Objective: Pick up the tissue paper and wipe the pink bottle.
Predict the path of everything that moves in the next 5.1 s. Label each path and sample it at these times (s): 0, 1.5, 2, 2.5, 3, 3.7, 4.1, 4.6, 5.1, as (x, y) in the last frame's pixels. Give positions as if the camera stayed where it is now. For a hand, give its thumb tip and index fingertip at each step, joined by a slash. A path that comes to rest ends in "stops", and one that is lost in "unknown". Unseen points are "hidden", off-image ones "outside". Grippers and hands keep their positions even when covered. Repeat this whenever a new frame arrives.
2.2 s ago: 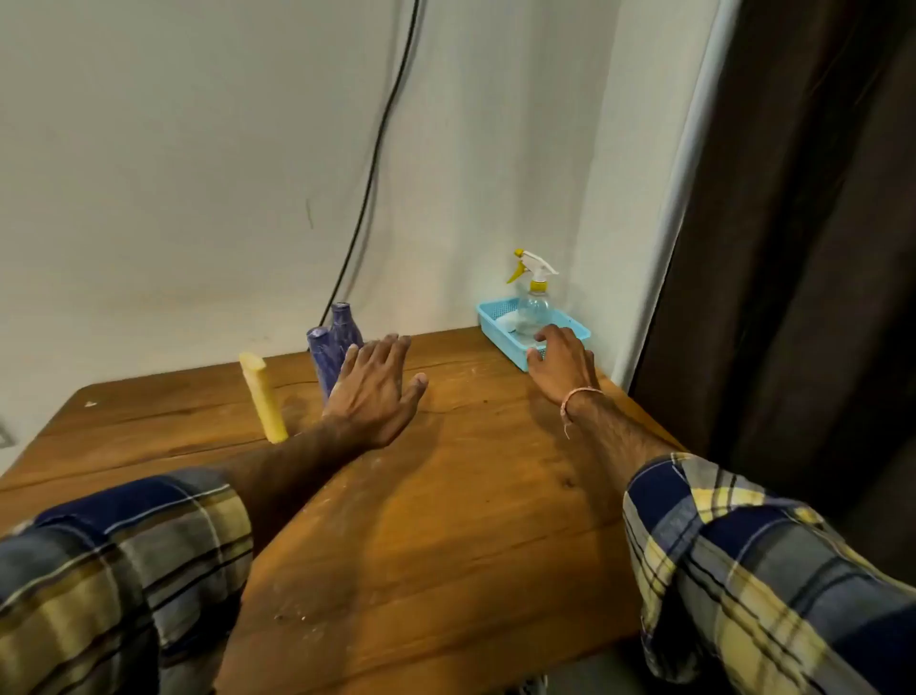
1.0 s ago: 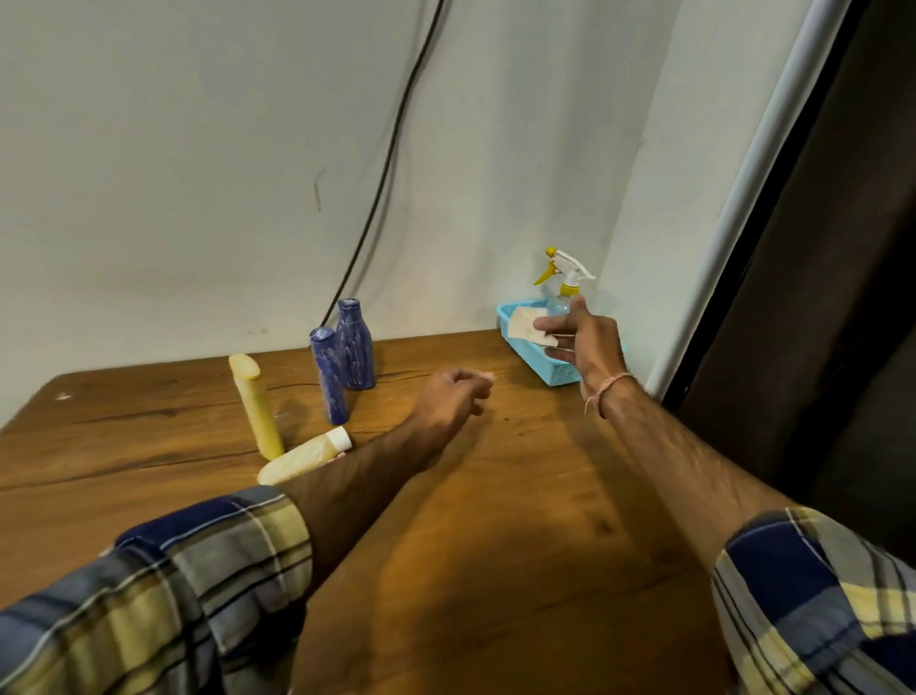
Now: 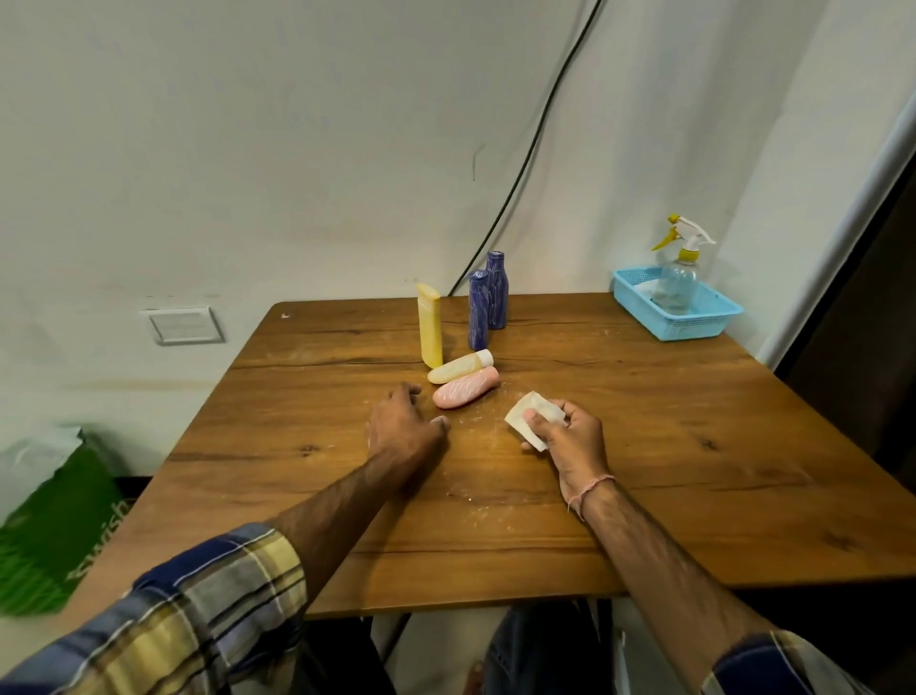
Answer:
white tissue paper: (532, 417) (551, 426) (551, 457) (538, 487) (535, 486) (507, 497) (516, 496) (483, 498) (490, 492)
pink bottle: (467, 388) (493, 437) (489, 470) (486, 485) (483, 480) (480, 476) (485, 475) (475, 473) (475, 475)
left hand: (448, 420)/(420, 392) (466, 439)/(474, 415) (469, 496)/(453, 466) stops
right hand: (525, 412)/(532, 405) (549, 427)/(552, 415) (559, 466)/(544, 448) (539, 487)/(523, 475) (543, 487)/(524, 471) (523, 497)/(501, 475) (524, 493)/(507, 470) (501, 500)/(478, 479) (509, 499)/(483, 479)

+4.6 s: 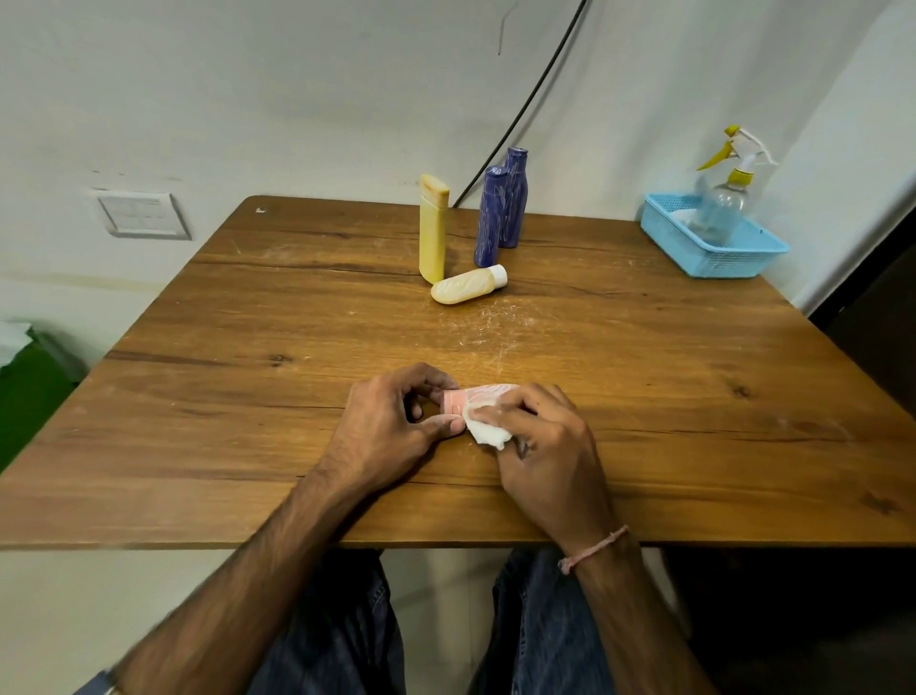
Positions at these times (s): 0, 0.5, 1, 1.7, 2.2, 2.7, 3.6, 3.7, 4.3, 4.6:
white tissue paper: (487, 427) (496, 421) (509, 422) (500, 431) (541, 406) (544, 394) (527, 400) (527, 410) (523, 409) (519, 406)
right hand: (507, 431)/(482, 405) (517, 430)/(488, 405) (527, 433)/(502, 402) (524, 430)/(501, 405) (548, 410)/(528, 386) (551, 402)/(524, 381) (548, 405)/(516, 383) (551, 408)/(517, 386) (550, 410)/(515, 386) (535, 405)/(505, 387)

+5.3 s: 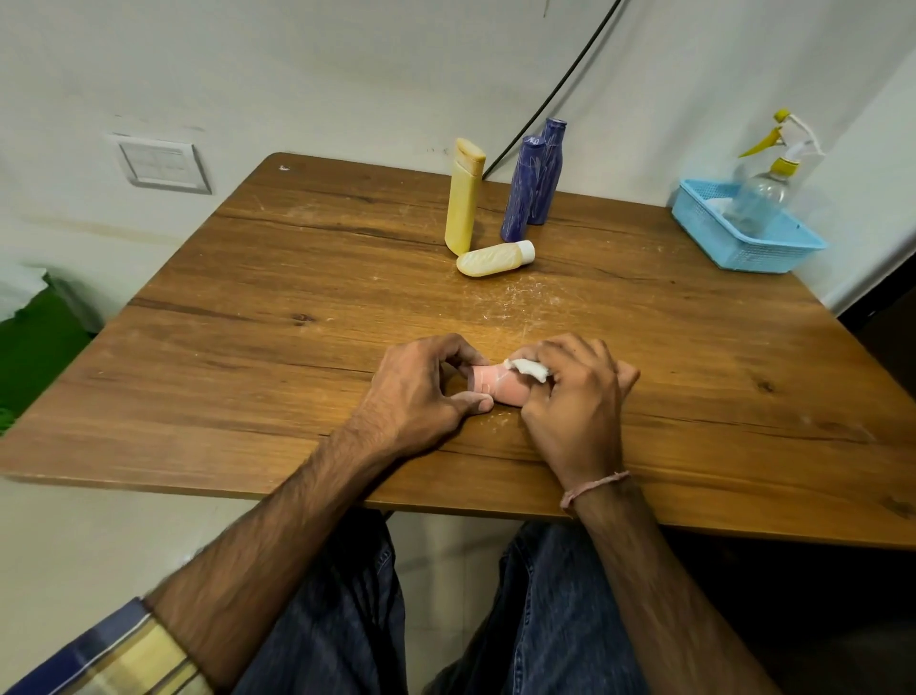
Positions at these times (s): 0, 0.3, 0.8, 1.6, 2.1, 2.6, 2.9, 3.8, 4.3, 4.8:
white tissue paper: (528, 368) (516, 376) (524, 382) (530, 389) (603, 379) (546, 393) (598, 371) (575, 377) (607, 397) (582, 422)
left hand: (493, 404)/(483, 365) (496, 402)/(481, 370) (495, 397)/(483, 368) (495, 395)/(484, 366) (493, 394)/(481, 362) (485, 401)/(480, 359) (471, 399)/(474, 356) (457, 402)/(470, 330) (480, 414)/(474, 360) (486, 418)/(474, 377)
right hand: (533, 379)/(503, 362) (528, 384)/(493, 362) (542, 399)/(506, 369) (551, 405)/(517, 372) (604, 390)/(591, 358) (549, 390)/(546, 366) (591, 370)/(596, 348) (568, 379)/(564, 353) (590, 392)/(595, 366) (581, 427)/(566, 399)

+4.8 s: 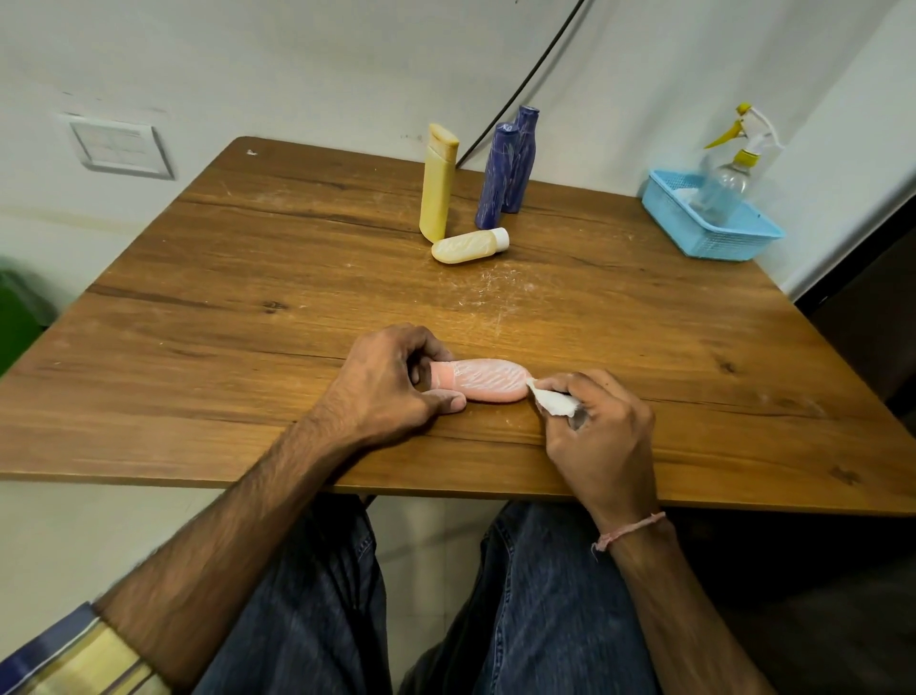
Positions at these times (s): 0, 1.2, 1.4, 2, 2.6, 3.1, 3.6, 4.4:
white tissue paper: (555, 403) (550, 394) (541, 401) (534, 384) (552, 385) (534, 375) (501, 359) (487, 381)
pink bottle: (481, 380) (482, 385) (479, 388) (485, 389) (488, 394) (490, 395) (492, 397) (469, 394)
left hand: (462, 401)/(449, 361) (462, 406)/(456, 362) (460, 404)/(459, 358) (461, 402)/(464, 354) (459, 407)/(464, 359) (463, 412)/(463, 357) (462, 416)/(445, 325) (475, 418)/(451, 373)
right hand: (555, 408)/(539, 381) (566, 387)/(528, 373) (554, 389)/(519, 386) (552, 384)/(513, 375) (558, 382)/(522, 377) (538, 375)/(506, 366) (510, 358)/(472, 357) (512, 385)/(480, 368)

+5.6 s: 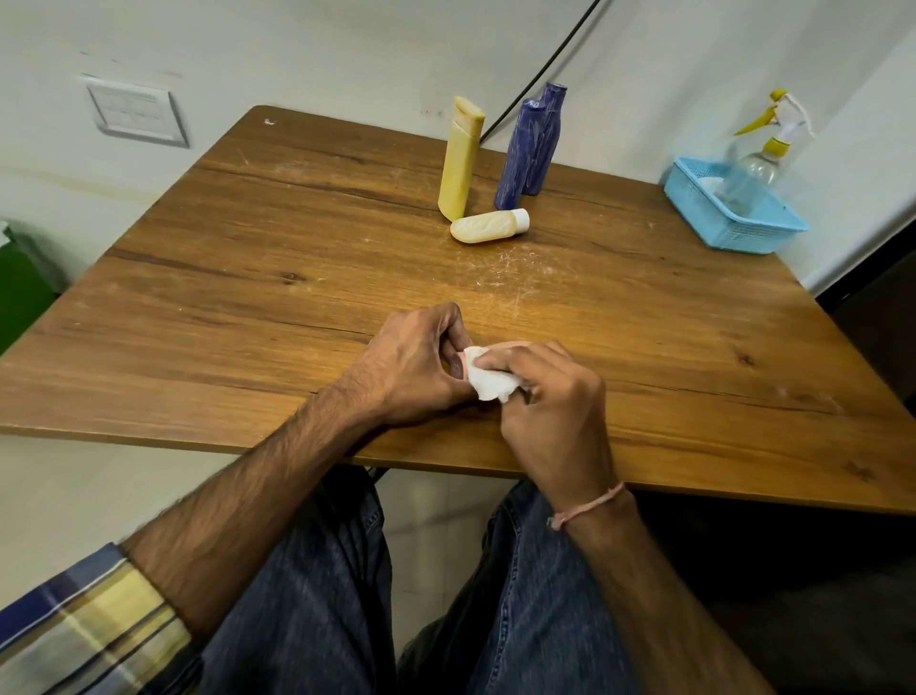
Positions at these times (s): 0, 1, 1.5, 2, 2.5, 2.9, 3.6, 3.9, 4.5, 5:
white tissue paper: (490, 377) (556, 350) (551, 335) (534, 345) (541, 325) (485, 332) (478, 358) (590, 313) (555, 336) (544, 345)
pink bottle: (464, 364) (507, 359) (504, 361) (501, 358) (483, 329) (479, 326) (472, 322) (480, 331) (494, 342) (491, 346)
left hand: (491, 389)/(469, 355) (490, 387)/(467, 353) (490, 388)/(467, 352) (491, 383)/(468, 349) (496, 349)/(469, 304) (484, 335)/(464, 309) (482, 338)/(467, 304) (466, 348)/(482, 314) (451, 359)/(467, 322) (452, 360)/(465, 326)
right hand: (534, 386)/(502, 355) (560, 352)/(552, 327) (557, 340)/(542, 319) (536, 351)/(514, 324) (536, 328)/(525, 292) (482, 332)/(464, 307) (485, 349)/(461, 336) (556, 321)/(558, 291) (534, 327)/(537, 316) (533, 343)/(538, 320)

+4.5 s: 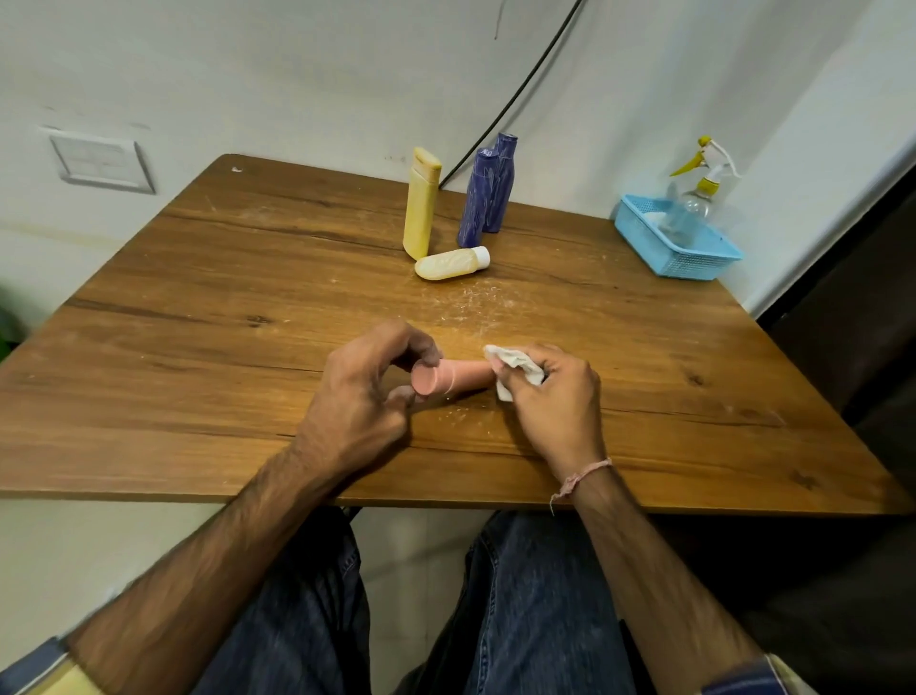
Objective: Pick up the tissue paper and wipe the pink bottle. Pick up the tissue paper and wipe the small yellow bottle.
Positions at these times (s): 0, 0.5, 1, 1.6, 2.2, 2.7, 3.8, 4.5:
white tissue paper: (515, 367) (505, 376) (541, 350) (536, 352) (525, 341) (529, 341) (541, 347) (503, 394)
pink bottle: (455, 377) (452, 381) (445, 357) (383, 260) (385, 246) stops
small yellow bottle with white cap: (452, 264) (452, 264) (452, 264) (452, 264) (452, 264) (452, 264) (462, 350) (451, 389)
left hand: (416, 394)/(429, 359) (418, 395)/(428, 362) (426, 374)/(404, 336) (401, 295)/(400, 302) (398, 284)/(368, 270) (499, 277)/(494, 247) (443, 362)/(433, 329) (425, 408)/(415, 377)
right hand: (495, 360)/(497, 349) (495, 375)/(498, 353) (535, 336)/(533, 335) (531, 337)/(533, 327) (517, 326)/(519, 316) (518, 325)/(521, 318) (532, 330)/(531, 325) (527, 403)/(503, 371)

